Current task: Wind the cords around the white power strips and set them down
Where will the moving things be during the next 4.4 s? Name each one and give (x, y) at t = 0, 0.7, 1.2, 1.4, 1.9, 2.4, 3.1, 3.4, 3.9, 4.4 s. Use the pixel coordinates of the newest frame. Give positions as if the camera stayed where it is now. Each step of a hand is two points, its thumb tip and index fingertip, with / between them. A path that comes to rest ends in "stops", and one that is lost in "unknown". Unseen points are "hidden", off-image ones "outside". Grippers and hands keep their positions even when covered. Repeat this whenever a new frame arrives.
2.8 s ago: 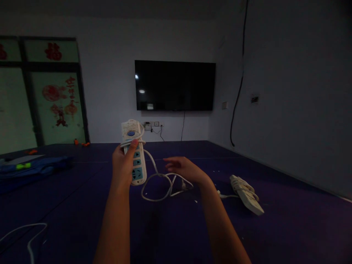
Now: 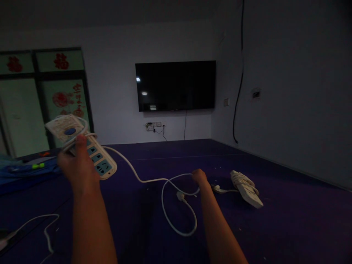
white power strip with blue sockets and cord: (84, 148) (152, 147) (155, 149) (156, 148) (164, 144) (161, 145) (161, 144) (161, 142) stops
left hand: (87, 136)/(83, 136) (155, 134)/(154, 138) (161, 138)/(156, 137) (162, 139)/(156, 137) (155, 135)/(164, 139) (148, 134)/(170, 141) unknown

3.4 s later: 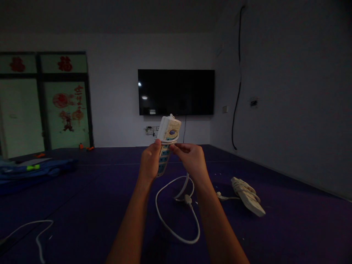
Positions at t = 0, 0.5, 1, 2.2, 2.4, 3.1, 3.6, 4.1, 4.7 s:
white power strip with blue sockets and cord: (166, 147) (166, 148) (165, 146) (167, 148) (166, 147) (165, 141) (169, 143) (160, 137) (169, 138)
left hand: (159, 139)/(168, 145) (156, 138)/(171, 149) (160, 139)/(171, 142) (167, 146)/(172, 153) (169, 145)/(170, 149) (169, 150)/(159, 144) (174, 157)/(165, 142) (166, 150)/(156, 138) (167, 149)/(160, 136)
right hand: (170, 145)/(171, 145) (172, 145)/(178, 137) (166, 148)/(177, 130) (170, 143)/(174, 130) (170, 143)/(175, 135) (162, 149)/(168, 140) (171, 146)/(175, 136) (168, 148)/(174, 136) (165, 146)/(176, 135)

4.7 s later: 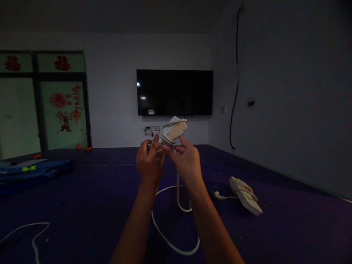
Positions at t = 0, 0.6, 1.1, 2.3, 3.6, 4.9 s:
white power strip with blue sockets and cord: (167, 138) (178, 138) (169, 139) (171, 137) (160, 139) (171, 138)
left hand: (165, 149)/(158, 135) (176, 150)/(168, 137) (168, 151)/(165, 146) (168, 151)/(155, 136) (168, 155)/(165, 150) (172, 162)/(167, 147)
right hand: (163, 146)/(174, 134) (175, 139)/(179, 131) (166, 144)/(169, 131) (169, 142)/(171, 137) (166, 147)/(171, 132) (165, 146)/(169, 132)

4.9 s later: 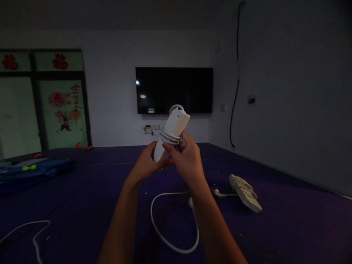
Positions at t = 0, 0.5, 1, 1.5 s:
white power strip with blue sockets and cord: (171, 136) (162, 133) (168, 133) (172, 132)
left hand: (171, 160)/(167, 145) (164, 153)/(155, 141) (164, 150)/(154, 137) (167, 151)/(155, 136)
right hand: (164, 144)/(168, 130) (165, 146)/(178, 128) (169, 143)/(180, 129) (171, 142)/(182, 130)

